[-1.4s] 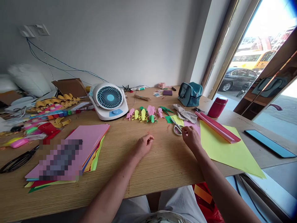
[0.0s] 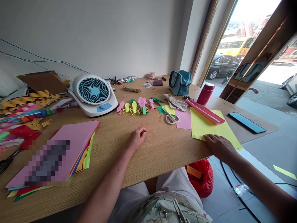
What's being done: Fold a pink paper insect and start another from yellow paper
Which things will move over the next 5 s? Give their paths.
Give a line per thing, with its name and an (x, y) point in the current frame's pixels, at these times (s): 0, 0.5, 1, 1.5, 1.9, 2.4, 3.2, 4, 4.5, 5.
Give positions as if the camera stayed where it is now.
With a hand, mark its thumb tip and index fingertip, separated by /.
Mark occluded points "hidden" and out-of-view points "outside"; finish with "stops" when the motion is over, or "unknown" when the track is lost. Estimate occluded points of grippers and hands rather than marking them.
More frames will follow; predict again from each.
pink paper strip: (184, 120) (184, 120) (184, 120) (184, 120) (184, 120) (182, 116) (182, 116) (185, 116) (179, 109) (155, 118)
right hand: (209, 142)/(203, 139) (208, 137)/(206, 137) (203, 137)/(202, 137) (208, 133)/(207, 132) (180, 127)/(180, 127) (185, 127)/(183, 126) (185, 126)/(182, 125) (191, 112)/(191, 114) (188, 109)/(189, 114) (162, 146)/(158, 146)

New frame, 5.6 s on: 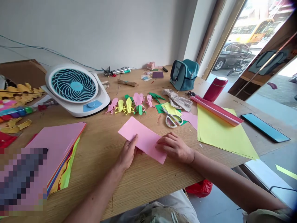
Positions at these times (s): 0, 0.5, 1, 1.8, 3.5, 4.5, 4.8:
pink paper strip: (143, 139) (145, 142) (153, 148) (152, 147) (153, 140) (190, 124) (190, 124)
left hand: (141, 135)/(143, 139) (140, 134)/(140, 137) (151, 146)/(149, 139) (155, 162)/(157, 159) (149, 141)/(148, 143) (148, 140)/(149, 140) (149, 142)/(150, 141)
right hand: (163, 150)/(157, 149) (165, 155)/(157, 154) (165, 151)/(161, 152) (160, 149)/(164, 146) (161, 144)/(162, 139) (207, 135)/(206, 125) (210, 143)/(208, 133)

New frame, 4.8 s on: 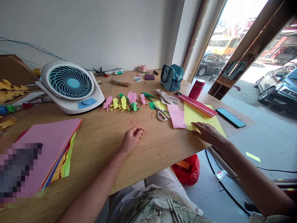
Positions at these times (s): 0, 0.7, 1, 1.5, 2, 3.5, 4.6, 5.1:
yellow paper sheet: (202, 120) (199, 123) (201, 122) (203, 103) (147, 134) (133, 135) stops
left hand: (143, 131)/(144, 131) (144, 132)/(145, 132) (144, 133)/(145, 133) (144, 133)/(145, 133) (125, 121)/(126, 120) (123, 151)/(128, 149) (118, 141)/(120, 144) (119, 143)/(114, 138)
right hand: (193, 131)/(191, 124) (199, 123)/(199, 125) (202, 115)/(205, 117) (201, 88)/(202, 88) (138, 164)/(141, 165) (154, 129)/(148, 128) (154, 141)/(152, 140) (153, 134)/(157, 137)

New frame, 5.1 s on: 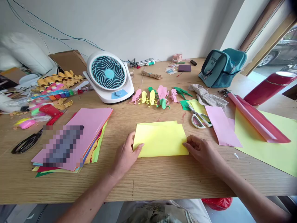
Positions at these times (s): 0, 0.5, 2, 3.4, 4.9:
yellow paper sheet: (160, 140) (159, 141) (160, 141) (161, 140) (161, 146)
left hand: (142, 143)/(138, 135) (139, 141)/(138, 128) (141, 139)/(144, 133) (143, 136)/(146, 135) (162, 131)/(156, 137)
right hand: (184, 144)/(189, 149) (183, 146)/(182, 142) (180, 149)/(178, 143) (175, 129)/(178, 125) (179, 127)/(178, 130)

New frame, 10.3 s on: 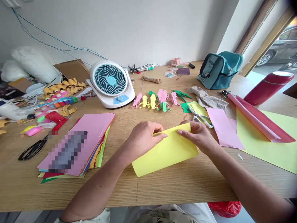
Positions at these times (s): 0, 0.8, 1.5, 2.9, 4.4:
yellow paper sheet: (166, 151) (166, 135) (167, 134) (168, 152) (169, 167)
left hand: (165, 135)/(163, 139) (149, 129)/(148, 130) (150, 123)/(146, 126) (151, 137)/(145, 141) (151, 149)/(149, 145)
right hand: (178, 132)/(179, 133) (185, 123)/(185, 123) (188, 120)/(189, 120) (181, 136)/(183, 136) (184, 145)/(183, 146)

